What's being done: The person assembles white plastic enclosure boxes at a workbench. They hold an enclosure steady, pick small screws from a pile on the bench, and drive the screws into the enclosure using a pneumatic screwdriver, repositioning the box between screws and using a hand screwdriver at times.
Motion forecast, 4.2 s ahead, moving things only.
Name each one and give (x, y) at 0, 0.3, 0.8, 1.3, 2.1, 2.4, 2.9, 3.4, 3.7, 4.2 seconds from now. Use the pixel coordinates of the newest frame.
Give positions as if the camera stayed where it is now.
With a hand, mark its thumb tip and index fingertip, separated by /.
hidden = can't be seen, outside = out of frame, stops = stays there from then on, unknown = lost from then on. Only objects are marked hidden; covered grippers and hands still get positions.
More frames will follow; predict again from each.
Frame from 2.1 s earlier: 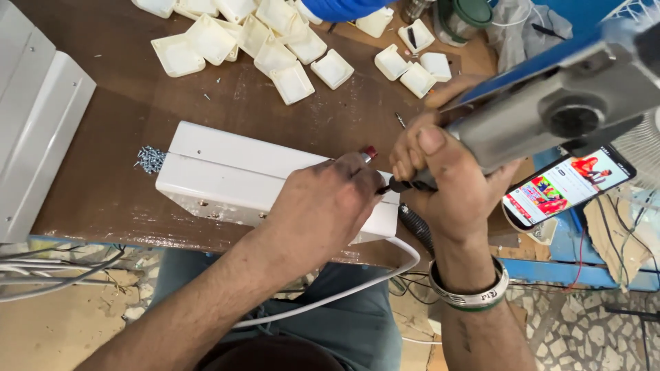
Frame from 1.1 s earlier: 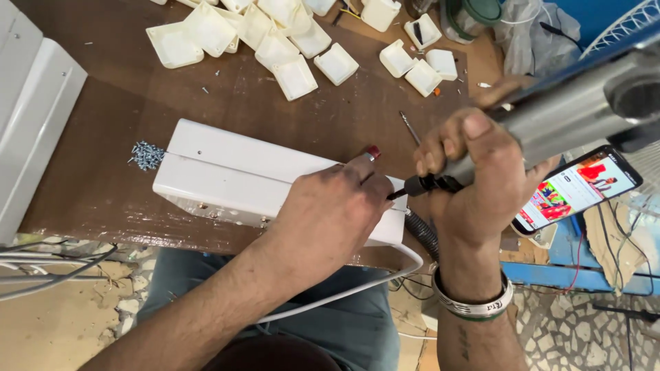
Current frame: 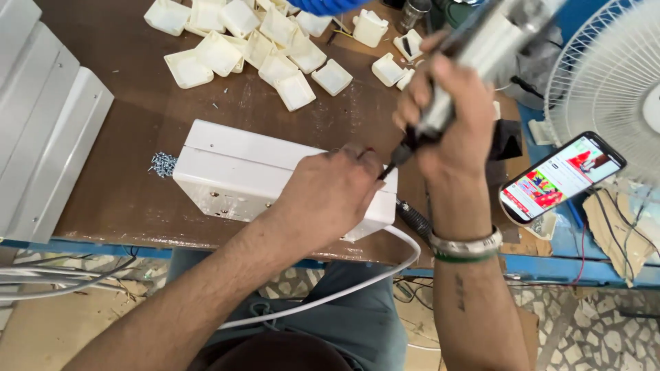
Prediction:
white plastic enclosure box with cable: (280, 177) (279, 187) (284, 174) (289, 183) (284, 177) (287, 183) (292, 182) (292, 183) (289, 192) (293, 189)
silver pneumatic screwdriver with blue hose: (469, 74) (446, 90) (571, 136) (425, 161) (416, 176) stops
red-handled hand screwdriver: (389, 114) (389, 114) (389, 114) (419, 153) (437, 178) (519, 124) (545, 105) (539, 94) (517, 86) (547, 80)
left hand: (378, 189)/(367, 177) (372, 205)/(363, 186) (365, 180)/(363, 170) (384, 196)/(374, 189) (376, 193)/(372, 182) (377, 194)/(375, 181) (381, 196)/(383, 183) (381, 195)/(381, 181) (388, 196)/(384, 187) (391, 197)/(381, 188)
right hand: (443, 70)/(427, 51) (429, 77)/(417, 71) (562, 101)/(572, 78) (409, 161)/(433, 154) (445, 195)/(451, 182) (529, 131)/(565, 118) (659, 76)/(598, 63) outside/(587, 54) outside/(551, 89) outside/(563, 72)

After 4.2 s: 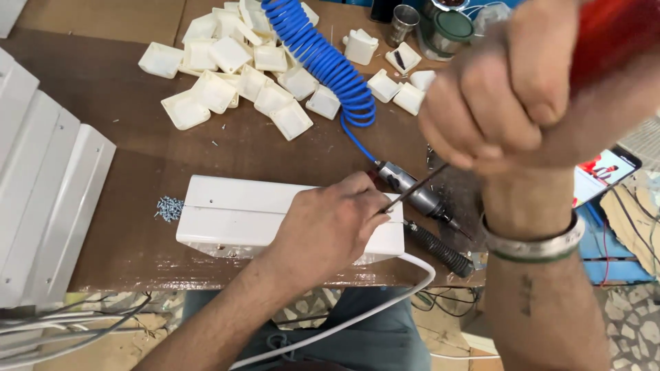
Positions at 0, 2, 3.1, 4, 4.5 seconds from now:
white plastic enclosure box with cable: (287, 218) (297, 227) stops
silver pneumatic screwdriver with blue hose: (415, 193) (415, 193) hidden (474, 290) (469, 288)
red-handled hand screwdriver: (526, 108) (456, 173) (402, 179) stops
left hand: (385, 221)/(375, 212) (225, 321)/(222, 337) (141, 292)/(156, 271) (340, 328)/(351, 310) (346, 329)/(353, 309)
right hand: outside/(542, 93) (458, 174)/(477, 173) unknown

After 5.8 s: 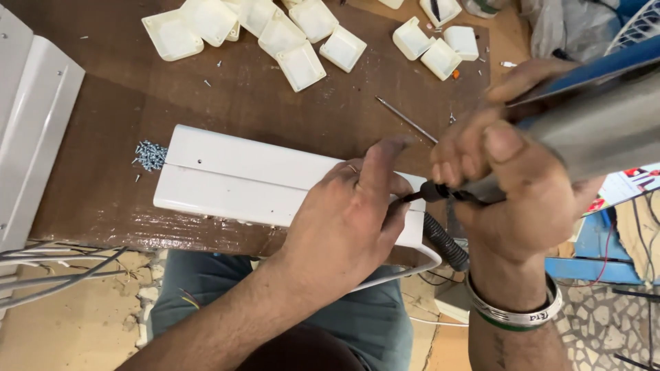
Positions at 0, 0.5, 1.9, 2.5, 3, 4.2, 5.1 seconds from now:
white plastic enclosure box with cable: (289, 185) (294, 184) (296, 180) (339, 174) (339, 174) (339, 174) (348, 182)
silver pneumatic screwdriver with blue hose: (562, 144) (581, 153) (580, 154) (524, 210) (498, 236) (150, 218) (179, 61)
small screw: hidden hidden hidden hidden hidden (171, 254) (141, 176)
left hand: (400, 207)/(400, 143) (396, 216)/(395, 141) (391, 208)/(400, 143) (139, 171)/(122, 138) (136, 180)/(134, 172) (164, 272)/(165, 251) (179, 189)/(118, 93)
right hand: (497, 131)/(512, 105) (496, 147)/(515, 121) (481, 148)/(501, 118) unknown

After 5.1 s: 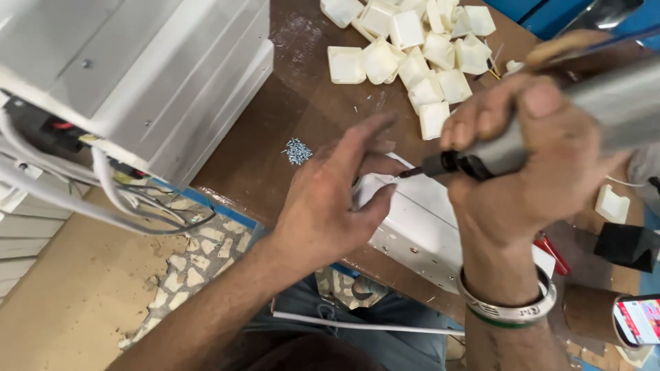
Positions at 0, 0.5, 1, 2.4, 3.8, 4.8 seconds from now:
silver pneumatic screwdriver with blue hose: (552, 129) (528, 106) (531, 108) (531, 113) (512, 85) outside
left hand: (389, 192)/(390, 115) (394, 180)/(376, 114) (393, 185)/(368, 116) (394, 184)/(370, 115) (391, 181)/(373, 119) (407, 186)/(400, 142)
right hand: (535, 108)/(532, 92) (496, 88)/(504, 72) (454, 100)/(484, 66) (462, 101)/(477, 97) (416, 92)/(455, 41) outside

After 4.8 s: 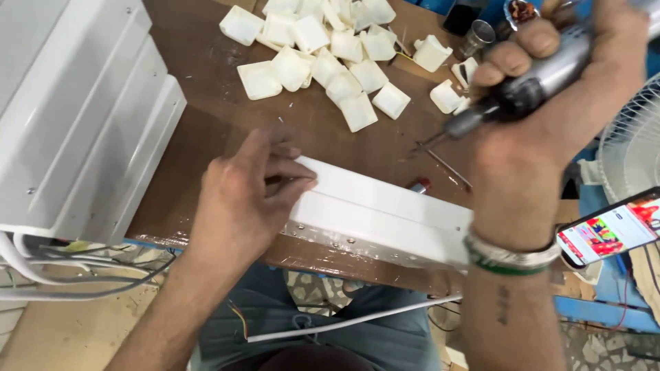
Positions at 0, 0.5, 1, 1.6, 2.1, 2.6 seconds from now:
white plastic enclosure box with cable: (376, 214) (377, 216) (373, 233) (368, 215) (358, 216) (357, 219)
silver pneumatic screwdriver with blue hose: (541, 74) (473, 132) (466, 155) (454, 196) stops
left hand: (309, 180)/(287, 140) (283, 181)/(293, 151) (267, 190)/(283, 164) (272, 179)/(280, 155) (299, 174)/(272, 175) (284, 175)/(286, 169)
right hand: (589, 11)/(548, 33) (451, 148)/(464, 148) unknown

